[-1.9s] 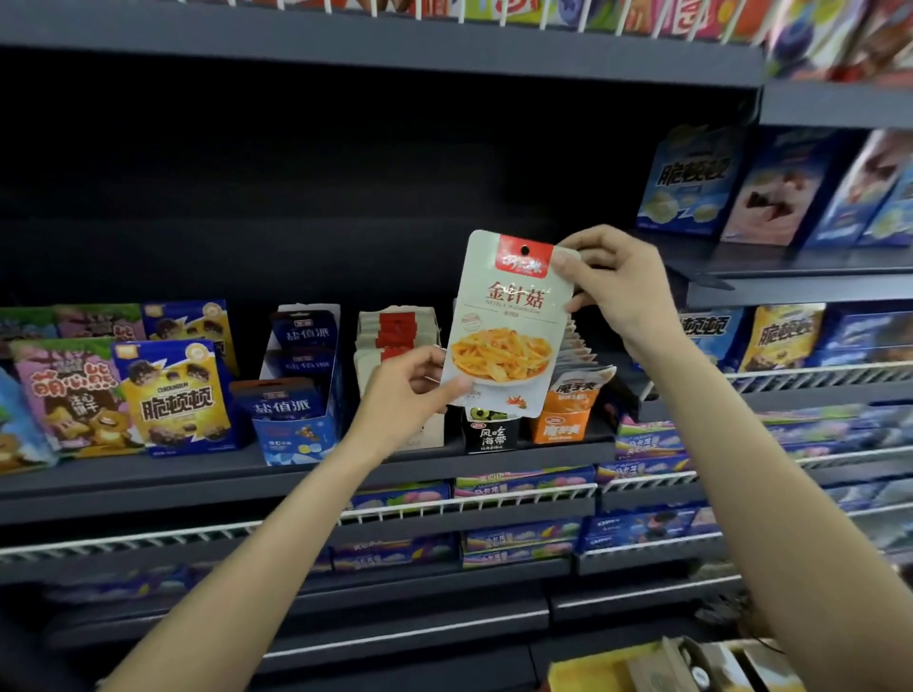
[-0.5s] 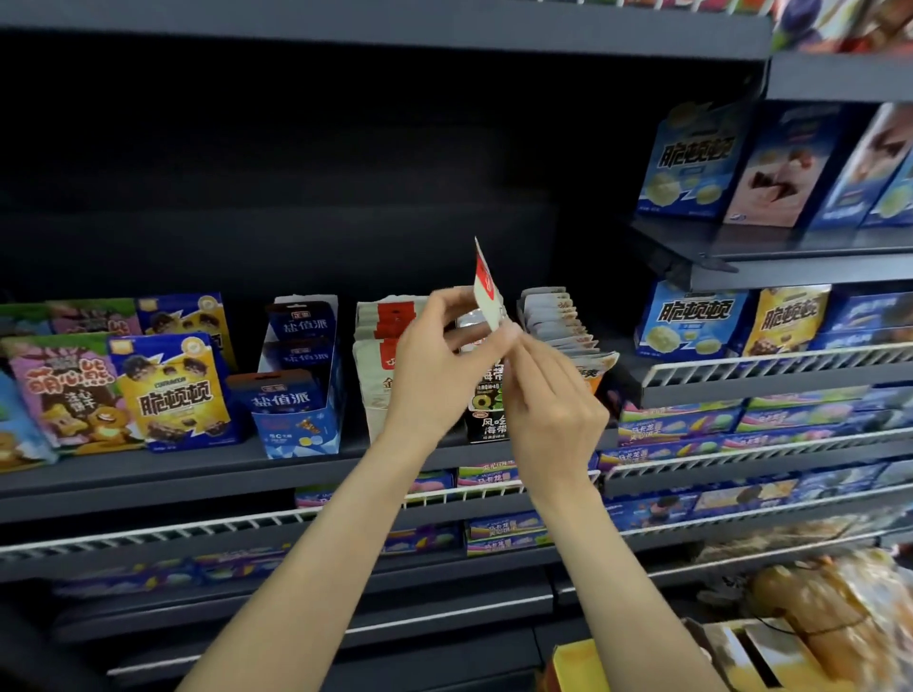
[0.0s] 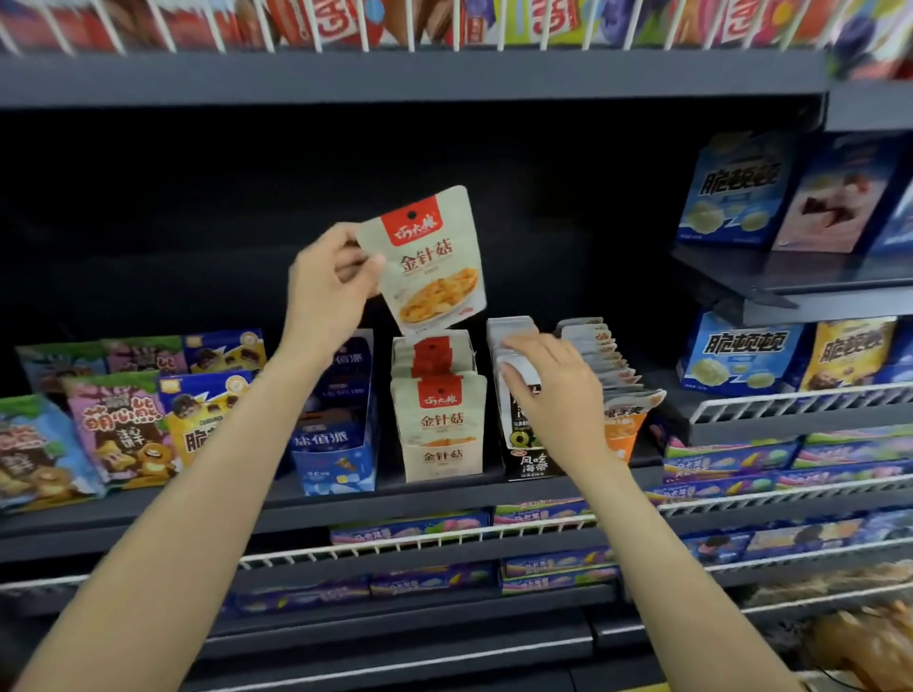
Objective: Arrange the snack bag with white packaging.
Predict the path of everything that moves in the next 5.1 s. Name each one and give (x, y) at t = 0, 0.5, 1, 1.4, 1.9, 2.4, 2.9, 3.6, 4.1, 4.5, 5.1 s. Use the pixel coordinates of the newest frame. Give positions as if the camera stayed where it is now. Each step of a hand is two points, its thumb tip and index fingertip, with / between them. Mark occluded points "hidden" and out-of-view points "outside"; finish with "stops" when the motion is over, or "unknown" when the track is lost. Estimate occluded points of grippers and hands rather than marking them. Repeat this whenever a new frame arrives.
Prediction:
white enoki mushroom snack pouch: (425, 263) (372, 269) (376, 282) (407, 315) (442, 356) (436, 362) (432, 362) hidden hidden hidden hidden
white enoki mushroom snack pouch: hidden hidden hidden hidden hidden hidden hidden hidden (436, 378) (445, 363) (493, 295)
left hand: (380, 255)/(382, 238) (326, 261)/(326, 242) (331, 268)/(332, 249) (371, 294)/(376, 275) (409, 338)/(420, 305) (420, 355)/(419, 345) (423, 356)/(415, 340) (414, 360)/(430, 349) (418, 375)/(436, 352) (424, 367)/(442, 344) (409, 362)/(418, 362)
right hand: (503, 357)/(505, 337) (453, 372)/(454, 339) (469, 341)/(449, 357) (475, 323)/(463, 353) (473, 358)/(471, 338) (483, 357)/(478, 335) (470, 355)/(459, 349) (458, 368)/(447, 374) (467, 374)/(457, 373) (477, 358)/(469, 355) (540, 268)/(539, 266)

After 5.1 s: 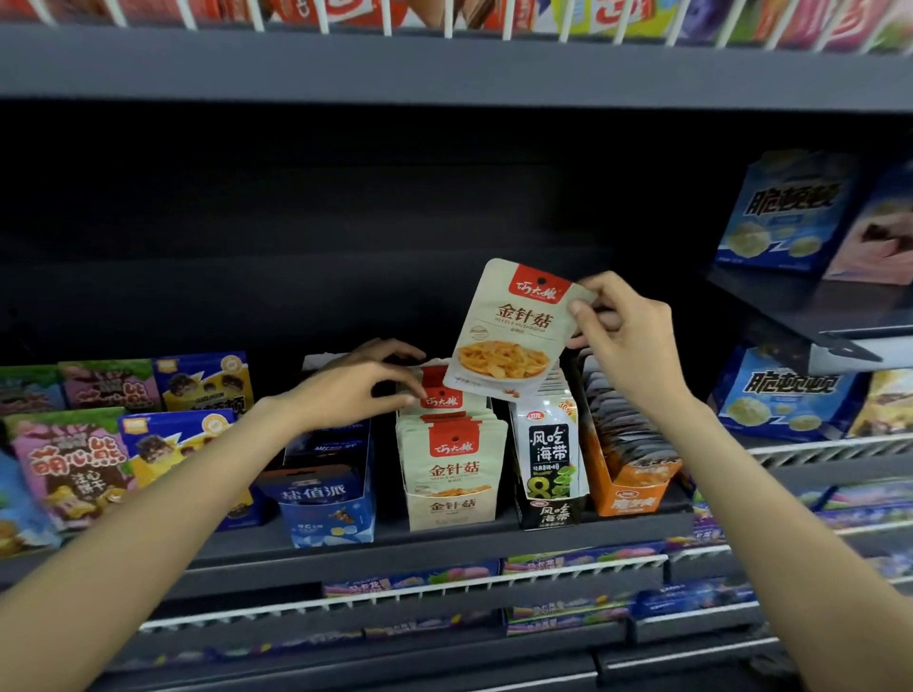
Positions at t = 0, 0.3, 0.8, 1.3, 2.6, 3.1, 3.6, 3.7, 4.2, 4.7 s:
white enoki mushroom snack pouch: (518, 330) (518, 337) (541, 322) (563, 373) (611, 391) (615, 390) (576, 304) (570, 300) (532, 297) (507, 306)
left hand: (417, 401)/(426, 397) (421, 410)/(420, 413) (400, 356)/(412, 361) (481, 433)/(481, 424) (585, 496)/(552, 430) (554, 457)/(566, 426) (393, 418)/(413, 400) (384, 411)/(411, 402) (403, 389)/(417, 389) (416, 391)/(418, 384)
right hand: (575, 301)/(573, 298) (577, 309)/(575, 303) (616, 303)/(615, 298) (636, 328)/(633, 314) (651, 412)/(641, 385) (658, 395)/(702, 353) (620, 301)/(620, 283) (612, 296)/(613, 280) (570, 295)/(573, 281) (546, 304)/(550, 287)

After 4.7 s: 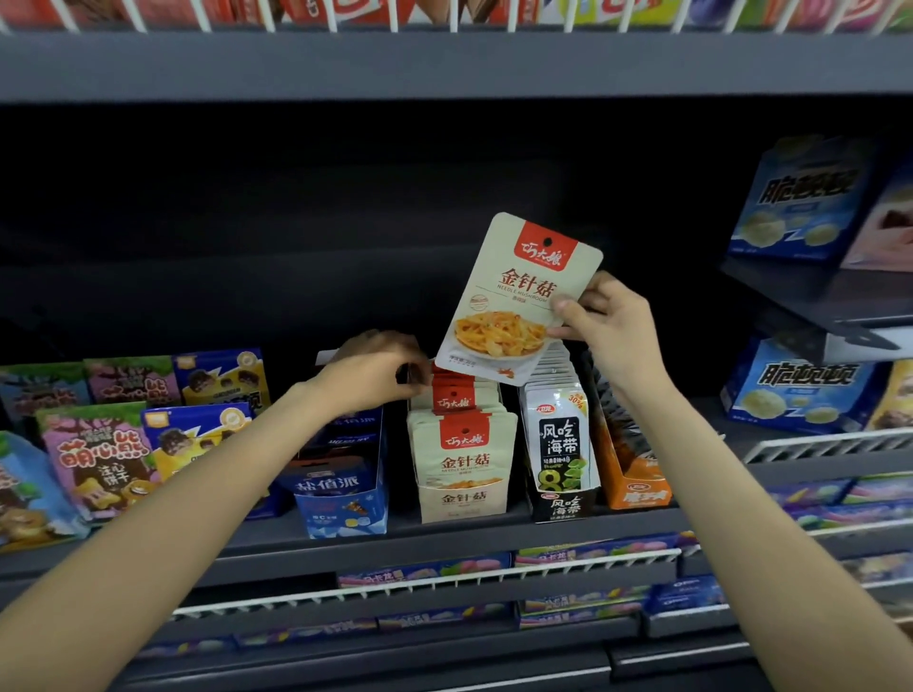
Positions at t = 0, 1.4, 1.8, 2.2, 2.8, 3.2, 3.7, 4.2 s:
white enoki mushroom snack pouch: (516, 300) (457, 384) (455, 388) hidden hidden hidden hidden hidden
white enoki mushroom snack pouch: hidden hidden hidden (456, 408) (471, 375) (529, 314) (565, 321) (586, 383)
left hand: (427, 384)/(429, 378) (430, 401)/(451, 389) (434, 387)/(447, 375) (426, 379)/(439, 383) (423, 370)/(431, 368) (438, 381)/(452, 383) (427, 375)/(441, 369) (526, 447)/(518, 442)
right hand: (555, 297)/(559, 279) (473, 408)/(462, 411) (477, 428)/(466, 423) (496, 398)/(479, 400) (511, 351)/(510, 347) (598, 283)/(592, 276) (650, 292)/(648, 285) (661, 310)/(655, 289)

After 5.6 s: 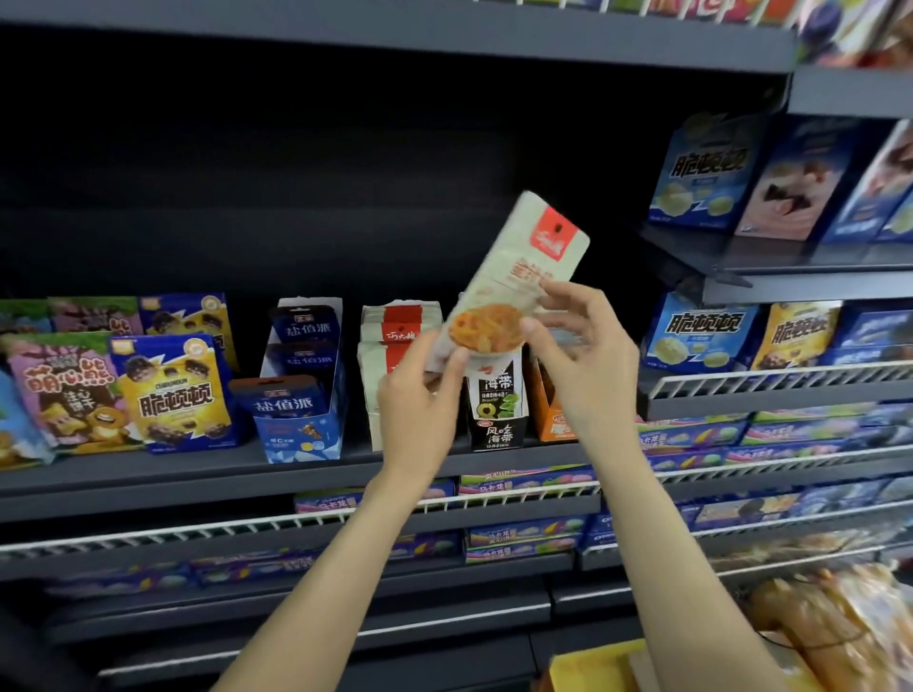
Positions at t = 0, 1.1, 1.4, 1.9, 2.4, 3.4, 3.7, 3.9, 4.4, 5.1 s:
white enoki mushroom snack pouch: (511, 287) (418, 256) (397, 308) (409, 337) (401, 338) hidden hidden hidden hidden hidden
white enoki mushroom snack pouch: hidden hidden hidden hidden hidden (409, 348) (412, 342) (412, 336) (404, 319) (475, 262)
cream display box of enoki pouches: (391, 380) (391, 380) (391, 380) (391, 380) (391, 380) (391, 380) (391, 380) (391, 380) (408, 379) (415, 385)
left hand: (463, 343)/(470, 327) (398, 366)/(390, 336) (392, 364)/(392, 339) (385, 357)/(391, 340) (384, 361)/(391, 342) (380, 364)/(390, 334) (389, 356)/(389, 314) (381, 330)/(377, 321) (390, 338)/(367, 358) (396, 352)/(398, 324)
right hand: (526, 318)/(546, 283) (445, 243)/(450, 233) (418, 292)/(423, 289) (422, 352)/(437, 342) (421, 337)/(436, 330) (429, 346)/(427, 344) (443, 335)/(443, 336) (437, 321)/(437, 320) (422, 298)/(427, 283) (514, 258)/(520, 255)

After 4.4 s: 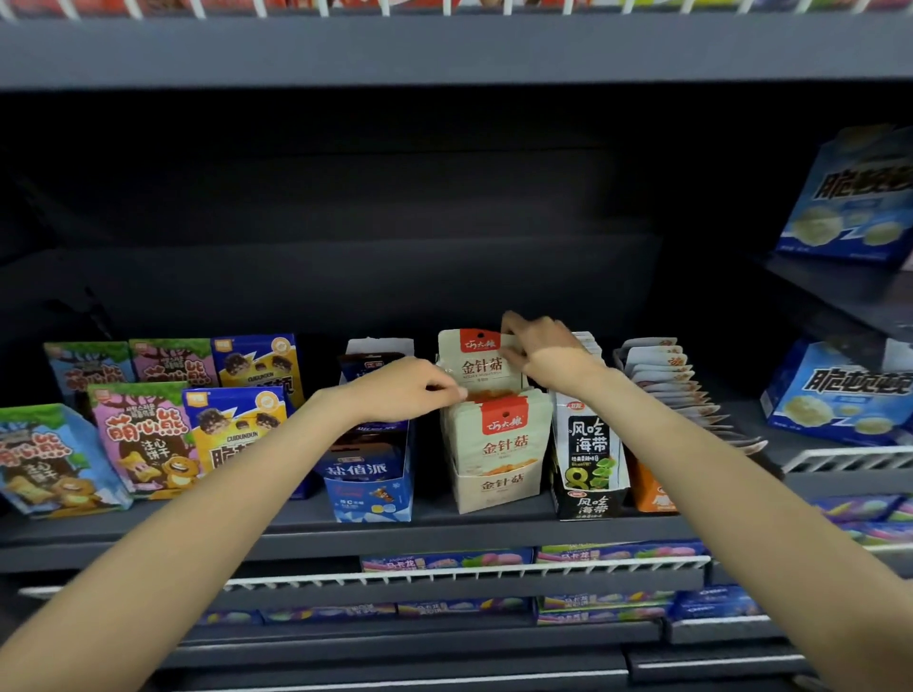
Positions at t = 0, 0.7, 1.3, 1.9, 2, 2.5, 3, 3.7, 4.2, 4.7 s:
white enoki mushroom snack pouch: (481, 365) (574, 312) (598, 326) (588, 340) (583, 348) (576, 342) (630, 388) (579, 350) (449, 292) (483, 328)
left hand: (472, 396)/(442, 411) (475, 407)/(475, 372) (465, 383)/(479, 366) (548, 398)/(532, 368) (540, 396)/(529, 375) (586, 404)/(568, 384) (543, 414)/(552, 366) (574, 391)/(558, 328) (432, 307)/(412, 267) (462, 338)/(450, 303)
right hand: (502, 343)/(506, 325) (624, 310)/(630, 305) (645, 284)/(653, 268) (633, 284)/(644, 273) (626, 290)/(638, 277) (571, 424)/(593, 387) (674, 454)/(693, 417) (571, 460)/(580, 413) (558, 383)/(548, 354) (517, 421)/(509, 396)

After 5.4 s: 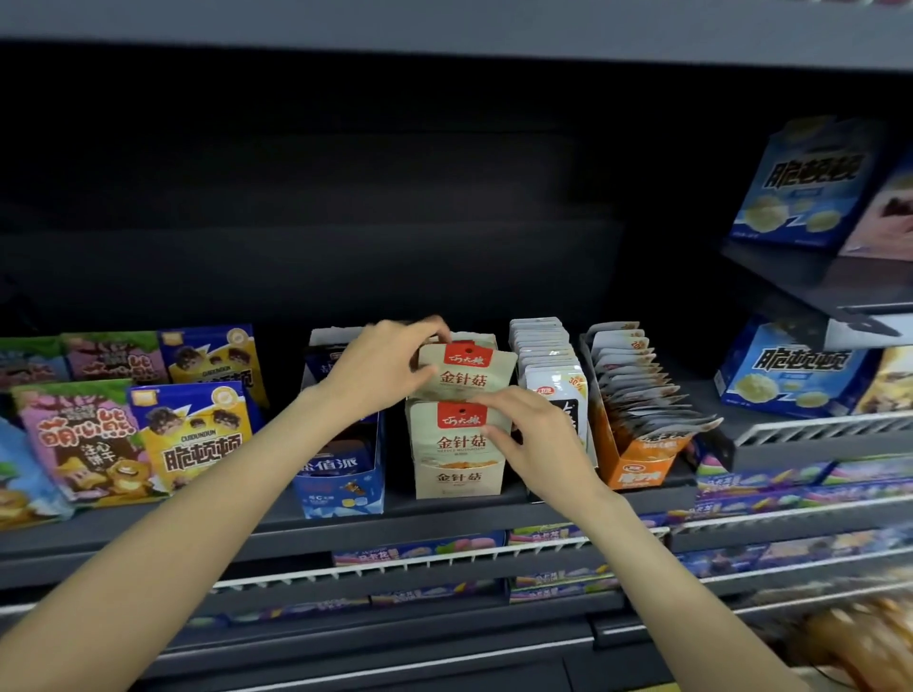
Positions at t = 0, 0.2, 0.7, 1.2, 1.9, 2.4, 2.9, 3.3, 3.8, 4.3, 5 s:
white enoki mushroom snack pouch: hidden hidden hidden hidden hidden (472, 404) (471, 393) (496, 356) (556, 323) (620, 331) (618, 339)
left hand: (440, 363)/(451, 333) (452, 369)/(461, 329) (434, 374)/(471, 352) (445, 399)/(472, 361) (444, 389)/(454, 377) (446, 399)/(454, 395) (432, 389)/(446, 361) (436, 380)/(445, 342) (434, 372)/(443, 359) (515, 343)/(515, 311) (619, 395)/(616, 355)
right hand: (483, 427)/(468, 393) (484, 427)/(471, 394) (497, 429)/(476, 421) (516, 427)/(494, 420) (506, 390)/(497, 385) (506, 392)/(488, 386) (506, 374)/(499, 373) (551, 324)/(554, 325) (615, 289)/(623, 277) (692, 274)/(700, 252) (588, 444)/(611, 377)

